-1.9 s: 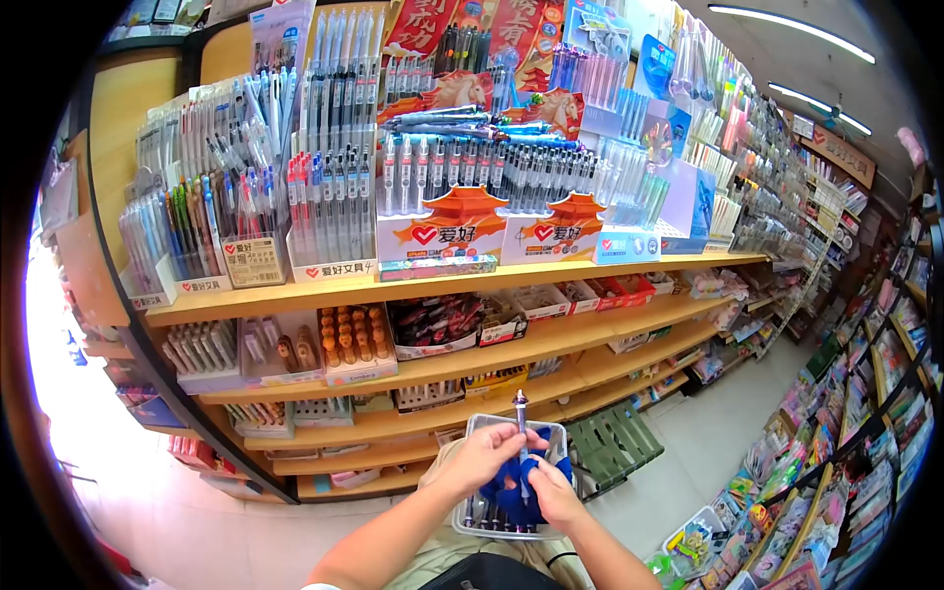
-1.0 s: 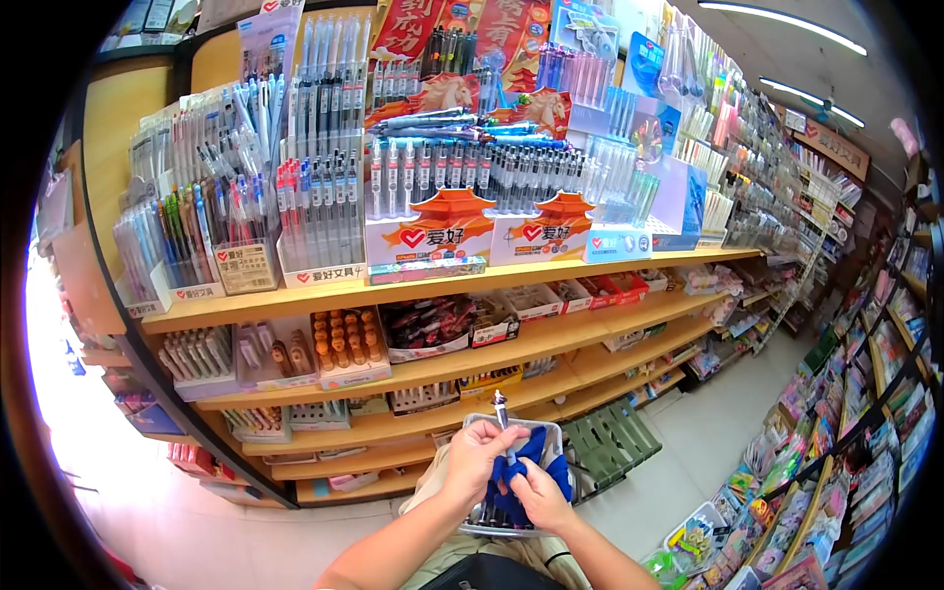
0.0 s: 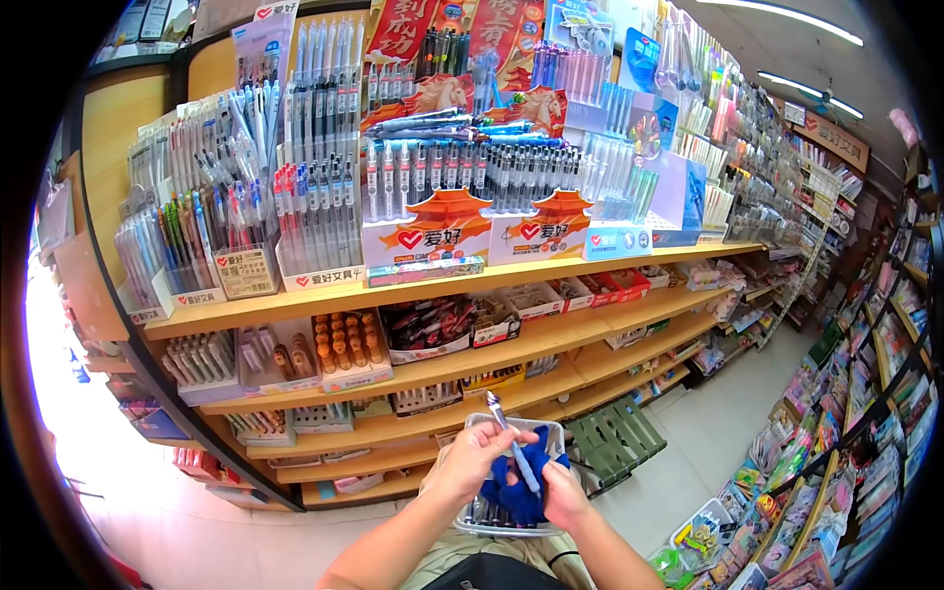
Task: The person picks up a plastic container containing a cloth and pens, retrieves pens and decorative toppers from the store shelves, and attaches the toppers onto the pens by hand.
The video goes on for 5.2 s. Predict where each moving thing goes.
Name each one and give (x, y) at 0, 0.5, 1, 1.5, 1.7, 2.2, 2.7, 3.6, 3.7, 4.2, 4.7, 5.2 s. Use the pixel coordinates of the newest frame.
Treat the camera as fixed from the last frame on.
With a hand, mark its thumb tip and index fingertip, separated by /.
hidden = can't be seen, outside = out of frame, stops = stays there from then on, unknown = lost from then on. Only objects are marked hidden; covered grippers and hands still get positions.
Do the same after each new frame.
blue-grey pen with shiny metallic top: (513, 444) (490, 445) (505, 468) (500, 487) (500, 487) (504, 491) stops
left hand: (512, 429)/(522, 437) (481, 408)/(486, 404) (505, 471)/(522, 458) (497, 488)/(506, 477) (497, 489)/(504, 478) (501, 493)/(506, 481) stops
right hand: (537, 459)/(513, 460) (501, 498)/(499, 496) (545, 468)/(538, 465) (527, 494)/(528, 485) (529, 494)/(531, 486) (517, 496)/(524, 488) stops

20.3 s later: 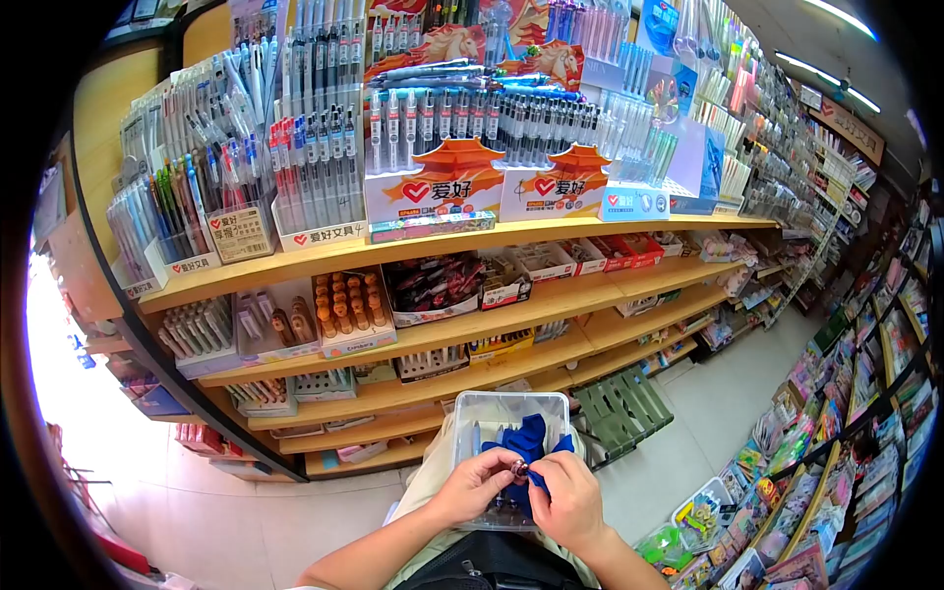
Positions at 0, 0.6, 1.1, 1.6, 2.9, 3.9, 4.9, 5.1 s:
blue-grey pen with shiny metallic top: (521, 471) (519, 469) (519, 470) (519, 470) (528, 470) (510, 483) stops
left hand: (514, 475)/(522, 465) (514, 478)/(518, 460) (519, 482)/(518, 465) (521, 482)/(517, 467) (529, 488)/(525, 469) (419, 441)/(423, 444) (325, 490)/(315, 468) (302, 439)/(297, 423)
right hand: (535, 480)/(536, 466) (534, 482)/(539, 471) (532, 483)/(539, 473) (536, 484)/(540, 472) (544, 462)/(551, 466) stops

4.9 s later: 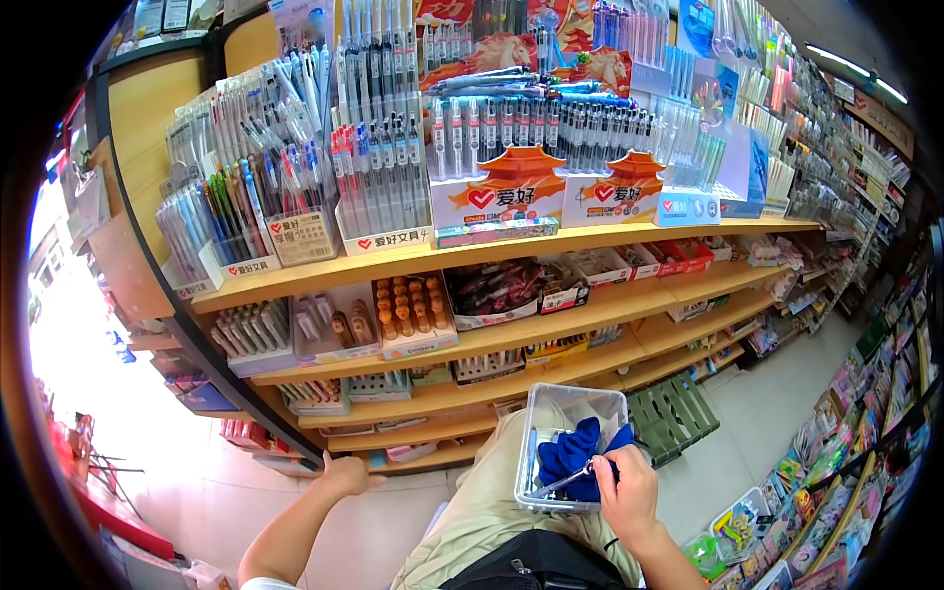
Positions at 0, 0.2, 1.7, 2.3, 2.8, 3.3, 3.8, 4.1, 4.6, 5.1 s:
left hand: (375, 488)/(366, 467) (356, 438)/(352, 422) (577, 485)/(580, 474) stops
right hand: (598, 461)/(608, 464) (599, 460)/(608, 463) (595, 481)/(599, 473) (599, 478)/(605, 471) (595, 483)/(595, 474) (605, 475)/(612, 470) (595, 481)/(598, 472) stops

